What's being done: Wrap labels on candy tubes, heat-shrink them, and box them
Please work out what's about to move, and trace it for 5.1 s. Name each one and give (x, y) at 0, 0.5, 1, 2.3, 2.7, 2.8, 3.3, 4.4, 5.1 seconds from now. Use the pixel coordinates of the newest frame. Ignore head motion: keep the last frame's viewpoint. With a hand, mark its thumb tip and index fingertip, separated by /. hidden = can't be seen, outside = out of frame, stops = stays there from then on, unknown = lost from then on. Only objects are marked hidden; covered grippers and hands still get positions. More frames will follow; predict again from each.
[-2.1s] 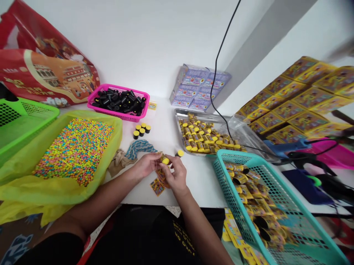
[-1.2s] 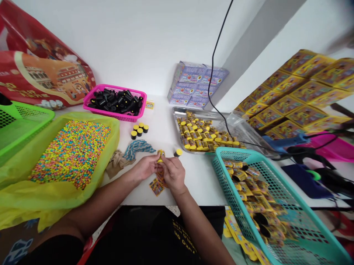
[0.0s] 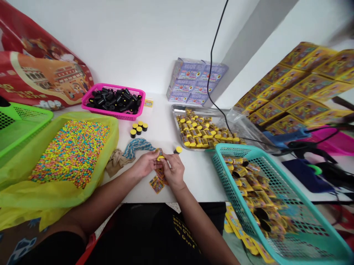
yellow-capped candy tube with label: (160, 155) (161, 155) (160, 155) (262, 183) hidden hidden hidden hidden hidden
yellow printed label sleeve: hidden hidden hidden hidden hidden hidden (162, 167) (167, 160) (151, 149)
left hand: (161, 152)/(160, 153) (160, 152)/(161, 152) (161, 154)/(159, 154) (168, 158)/(162, 159) (163, 158)/(155, 162) (162, 161)/(157, 160) (159, 157)/(158, 160) (145, 148)/(144, 144) (157, 147)/(150, 151)
right hand: (163, 159)/(161, 155) (161, 160)/(162, 152) (164, 160)/(160, 155) (254, 181)/(262, 179) (277, 186)/(292, 195) (268, 190)/(276, 193) (172, 165)/(173, 161) (171, 157)/(172, 161) (145, 131)/(145, 125)

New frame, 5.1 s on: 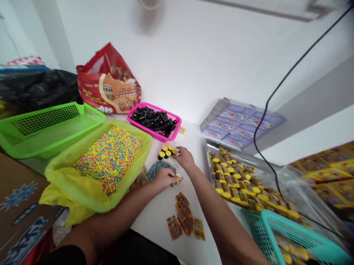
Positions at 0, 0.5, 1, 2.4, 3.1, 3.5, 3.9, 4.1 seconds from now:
black candy tube with yellow cap: (175, 152) (188, 171) (192, 191) (199, 198) (197, 201) (201, 202) (199, 204) (197, 203)
yellow printed label sleeve: (178, 179) (182, 181) (185, 189) (191, 199) stops
left hand: (184, 179)/(174, 180) (185, 184)/(176, 182) (190, 196)/(184, 189) (192, 202)/(187, 191) (191, 210)/(190, 195) (192, 208)/(190, 195) stops
right hand: (173, 156)/(175, 149) (190, 167)/(189, 167) (191, 186)/(193, 186) (193, 190)/(200, 192) (199, 195)/(201, 199) (204, 196)/(203, 199) (201, 198)/(200, 200) (201, 197)/(199, 199)

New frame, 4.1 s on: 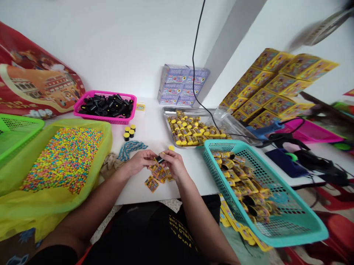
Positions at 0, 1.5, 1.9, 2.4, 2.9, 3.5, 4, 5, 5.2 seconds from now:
black candy tube with yellow cap: (160, 159) (153, 167) (152, 167) (155, 167) (158, 167) (165, 157) (163, 157) (161, 156) (160, 159)
left hand: (157, 163)/(157, 159) (154, 153)/(154, 157) (155, 153)/(154, 157) (157, 155)/(157, 157) (156, 154)/(154, 156) (160, 159)/(157, 159) stops
right hand: (160, 153)/(162, 156) (152, 162)/(154, 162) (151, 162)/(153, 162) (154, 162)/(155, 162) (158, 161)/(159, 158) (166, 151)/(168, 152) (164, 153)/(168, 153) (157, 160)/(160, 154) (158, 163)/(160, 157)

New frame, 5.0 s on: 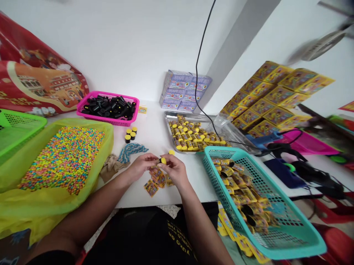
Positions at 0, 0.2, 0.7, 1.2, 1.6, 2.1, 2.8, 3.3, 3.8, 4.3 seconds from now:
black candy tube with yellow cap: (162, 160) (161, 164) (162, 163) (163, 160) (155, 160) (155, 158) (154, 158) (155, 159) (155, 161) (156, 162)
yellow printed label sleeve: (156, 165) (156, 168) (156, 166) (159, 158) (154, 156) (155, 154) (154, 156) (155, 156) (155, 158) (154, 159)
left hand: (160, 163)/(159, 162) (160, 163)/(158, 164) (159, 162)/(157, 164) (156, 157)/(159, 159) (154, 156)/(154, 154) (154, 155)/(156, 154) (155, 156)/(155, 158) (155, 155)/(155, 157) (155, 156)/(157, 160) (156, 156)/(155, 156)
right hand: (158, 165)/(161, 159) (158, 167)/(160, 162) (161, 167)/(160, 160) (157, 162)/(159, 157) (152, 162)/(153, 154) (157, 162)/(156, 153) (156, 165)/(153, 160) (156, 164)/(153, 157) (157, 164)/(155, 158) (151, 166)/(154, 156)

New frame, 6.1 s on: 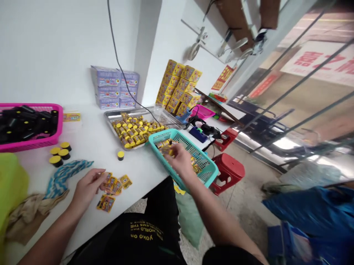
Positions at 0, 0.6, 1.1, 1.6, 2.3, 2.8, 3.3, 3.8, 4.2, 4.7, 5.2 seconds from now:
black candy tube with yellow cap: (66, 147) (66, 147) (66, 147) (66, 147) (66, 147) (66, 147) (66, 147) (66, 147) (76, 143) (106, 160) (106, 164)
yellow printed label sleeve: (126, 181) (126, 181) (125, 183) (118, 170) (106, 170) (109, 167) (107, 167) (99, 166) (97, 165) (103, 166) (102, 169)
left hand: (110, 171)/(108, 169) (85, 167)/(79, 167) (92, 174)/(84, 169) (118, 169)/(115, 173) (107, 167)/(105, 172) (107, 164)/(105, 173) (104, 165)/(105, 169) (105, 165)/(98, 170) (105, 164)/(96, 170) (108, 168)/(102, 170) (109, 170)/(106, 170)
right hand: (167, 153)/(169, 149) (132, 190)/(135, 187) (126, 181)/(129, 180) (114, 175)/(121, 166) (109, 170)/(109, 167) (108, 168)/(114, 169) (107, 170)/(113, 171) (86, 149)/(81, 146) (78, 146)/(77, 142) (108, 159)/(110, 155) (107, 162)/(110, 159)

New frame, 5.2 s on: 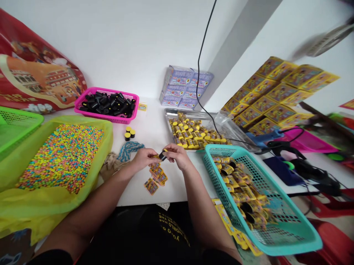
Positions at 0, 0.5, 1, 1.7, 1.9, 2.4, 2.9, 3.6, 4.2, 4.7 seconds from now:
black candy tube with yellow cap: (163, 155) (163, 154) (160, 158) (158, 159) (160, 160) (160, 156) (157, 156) (156, 156) (156, 157) (160, 155)
yellow printed label sleeve: (157, 157) (157, 156) (155, 158) (153, 164) (152, 164) (153, 152) (155, 151) (157, 150) (156, 150) (161, 153)
left hand: (163, 161)/(158, 159) (162, 160)/(159, 158) (164, 163)/(159, 158) (160, 155)/(159, 155) (159, 153)/(161, 156) (159, 153)/(158, 151) (156, 149)/(156, 152) (156, 147)/(158, 151) (159, 153)/(157, 152) (161, 158)/(160, 158)
right hand: (163, 153)/(165, 151) (161, 153)/(165, 151) (159, 154)/(161, 156) (155, 160)/(156, 156) (153, 164)/(156, 159) (157, 159)/(160, 153) (157, 161)/(158, 155) (164, 157)/(161, 154) (162, 158)/(159, 160) (168, 156)/(162, 152)

